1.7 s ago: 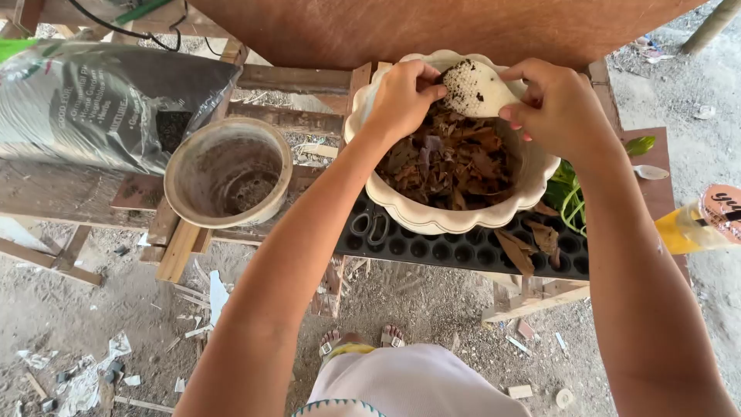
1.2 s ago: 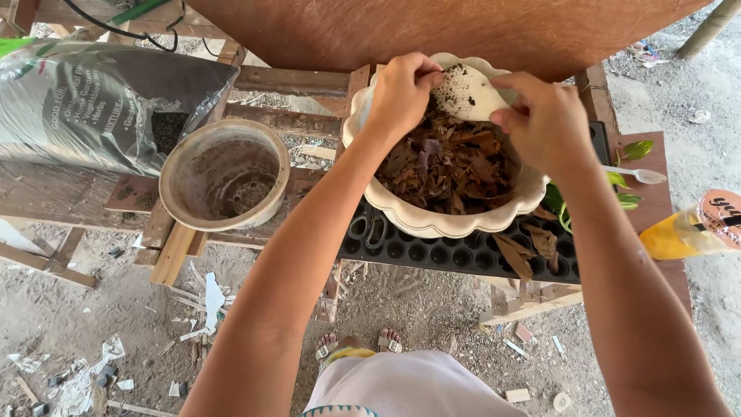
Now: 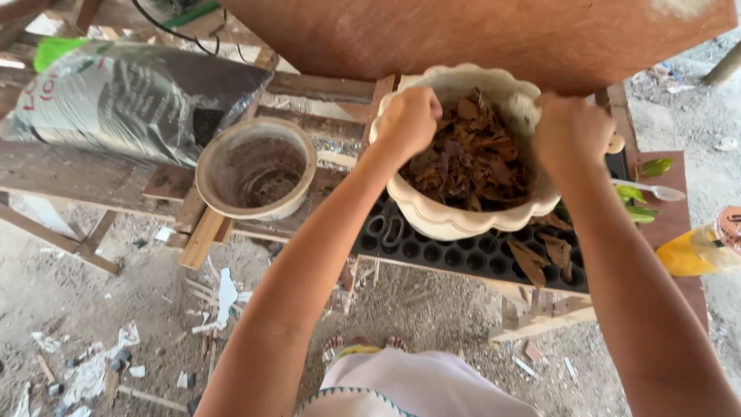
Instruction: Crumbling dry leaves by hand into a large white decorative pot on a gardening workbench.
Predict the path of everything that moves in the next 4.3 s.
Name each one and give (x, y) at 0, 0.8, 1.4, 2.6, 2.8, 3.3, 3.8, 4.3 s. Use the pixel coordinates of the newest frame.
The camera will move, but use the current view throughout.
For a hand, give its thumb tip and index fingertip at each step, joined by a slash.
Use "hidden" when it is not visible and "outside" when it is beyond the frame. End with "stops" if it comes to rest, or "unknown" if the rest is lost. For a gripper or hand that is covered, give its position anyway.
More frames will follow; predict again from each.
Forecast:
white plastic scoop: (614, 144) (543, 157) stops
small round beige flower pot: (256, 169) (256, 169) (267, 167) (253, 123) (261, 120) (272, 106) (297, 135) (282, 154)
left hand: (420, 117)/(436, 121) (395, 99)/(385, 108) (211, 178)/(202, 171) (200, 153)/(183, 140) (202, 147)/(183, 133) (228, 151)/(206, 139) (243, 176)/(224, 161) (235, 180)/(218, 165)
right hand: (567, 127)/(540, 106) (430, 138)/(430, 123) (348, 100)/(351, 83) (327, 140)/(327, 141) (309, 98)/(316, 110) (305, 141)/(294, 137) (313, 173)/(316, 177) (289, 151)/(291, 146)

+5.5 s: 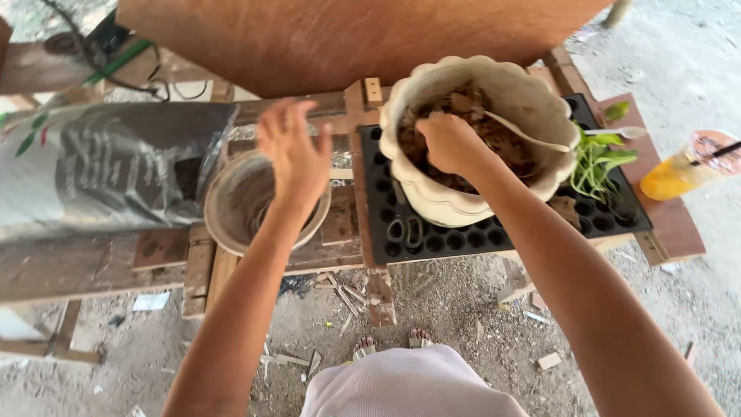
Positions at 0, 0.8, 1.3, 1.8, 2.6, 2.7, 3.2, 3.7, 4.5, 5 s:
handful of dry brown leaves: hidden (451, 109) (457, 133) (457, 113) (460, 112) (458, 112) (459, 113) (459, 110) (457, 119) (455, 118)
left hand: (324, 124)/(314, 107) (440, 109)/(443, 102) (444, 169)/(441, 117) (454, 133)/(449, 94) (430, 125)/(449, 107) (433, 123)/(448, 105) (454, 121)/(445, 104) (435, 128)/(442, 99) (433, 125)/(444, 122) (442, 127)/(441, 113)
right hand: (437, 149)/(421, 134) (457, 114)/(469, 91) (468, 124)/(457, 117) (466, 108)/(460, 95) (464, 113)/(455, 92) (459, 122)/(454, 95) (468, 119)/(469, 114) (479, 111)/(478, 90) (462, 112)/(464, 104) (479, 127)/(461, 110)

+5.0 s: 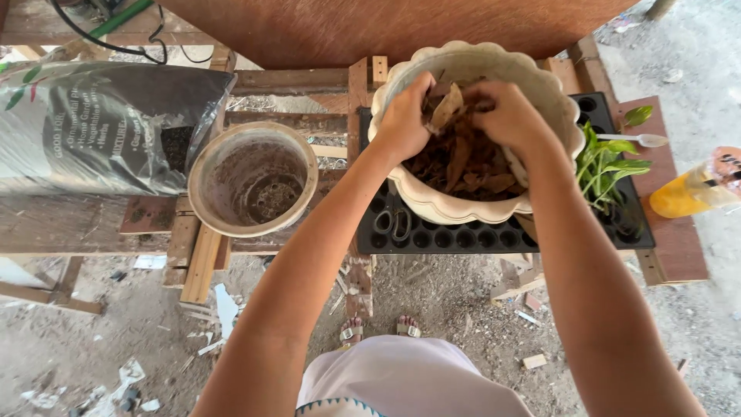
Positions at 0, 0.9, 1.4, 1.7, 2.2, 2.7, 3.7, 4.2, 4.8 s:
handful of dry brown leaves: (449, 108) (448, 112) (451, 109) (451, 102) (447, 95) (454, 95) (444, 104) (456, 96) (447, 92)
left hand: (434, 117)/(433, 102) (446, 111)/(433, 106) (432, 121)/(431, 99) (441, 117)/(432, 94) (421, 100)/(438, 69) (446, 91)/(443, 95) (425, 117)/(442, 112) (455, 110)/(446, 75) (425, 111)/(434, 94)
right hand: (475, 121)/(459, 100) (468, 117)/(441, 101) (483, 107)/(467, 89) (446, 118)/(447, 93) (476, 96)/(460, 83) (447, 104)/(450, 99) (454, 103)/(479, 118) (466, 97)/(464, 98) (453, 89)/(453, 85)

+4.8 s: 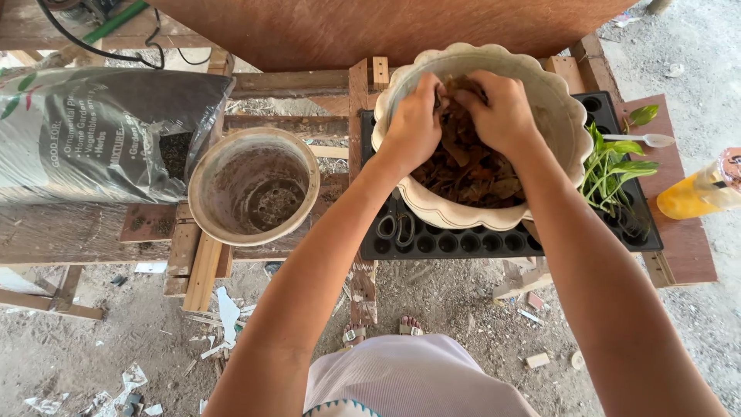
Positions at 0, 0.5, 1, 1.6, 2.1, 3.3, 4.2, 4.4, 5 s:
handful of dry brown leaves: (453, 95) (445, 96) (442, 100) (440, 102) (404, 77) (458, 102) (450, 109) (454, 102) (453, 101)
left hand: (431, 114)/(439, 97) (459, 93)/(448, 84) (439, 108)/(446, 85) (427, 95)/(428, 87) (398, 90)/(401, 64) (465, 117)/(456, 103) (440, 122)/(436, 119) (433, 101)/(431, 99) (445, 108)/(454, 79)
right hand: (458, 92)/(458, 88) (469, 123)/(448, 90) (454, 109)/(455, 105) (451, 124)/(451, 120) (504, 98)/(500, 97) (465, 109)/(460, 115) (479, 117)/(467, 120) (492, 108)/(488, 110) (449, 115)/(449, 109)

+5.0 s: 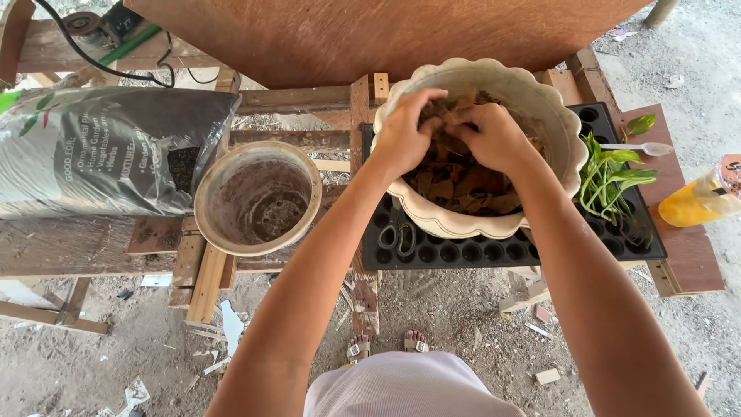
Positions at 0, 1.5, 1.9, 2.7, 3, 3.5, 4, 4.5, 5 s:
handful of dry brown leaves: (446, 114) (416, 99) (452, 118) (431, 106) (445, 112) (442, 114) (427, 109) (440, 109) (395, 96)
left hand: (439, 121)/(446, 93) (429, 97)/(423, 95) (467, 135)/(448, 101) (431, 106)/(418, 94) (444, 130)/(439, 119) (419, 136)/(436, 119) (409, 123)/(421, 109) (445, 123)/(437, 109) (417, 103)/(412, 93)
right hand: (442, 127)/(442, 122) (440, 170)/(421, 156) (459, 120)/(458, 107) (439, 136)/(444, 130) (454, 118)/(457, 128) (468, 120)/(460, 124) (454, 134)/(452, 130) (448, 118)/(449, 126) (481, 89)/(481, 103)

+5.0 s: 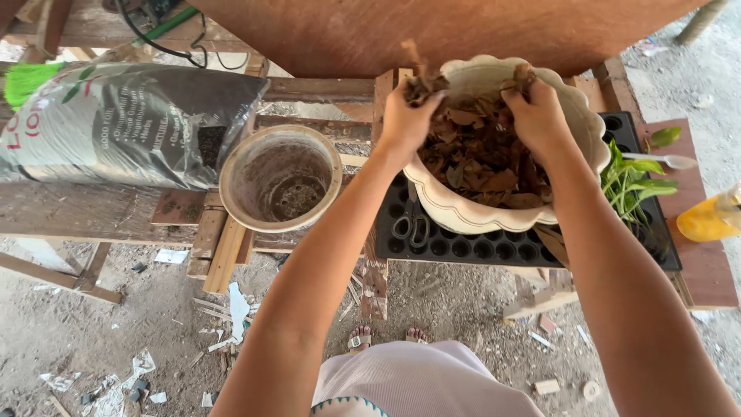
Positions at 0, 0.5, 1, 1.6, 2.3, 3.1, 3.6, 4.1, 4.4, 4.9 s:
handful of dry brown leaves: (421, 87) (287, 142) (255, 161) (273, 165) (284, 153) (260, 163) (278, 166) (276, 160) (277, 157) (281, 154)
left hand: (442, 95)/(438, 86) (308, 150)/(299, 156) (268, 168)/(267, 181) (278, 174)/(265, 162) (288, 163)/(284, 158) (248, 186)/(237, 163) (279, 180)/(275, 180) (266, 169)/(268, 159) (279, 159)/(276, 154) (258, 151)/(265, 151)
right hand: (506, 86)/(504, 101) (405, 111)/(414, 90) (325, 217)/(316, 215) (281, 165)/(284, 157) (288, 167)/(291, 157) (268, 160)/(277, 157) (300, 168)/(286, 153) (288, 160)/(287, 150) (271, 167)/(273, 149) (299, 151)/(296, 140)

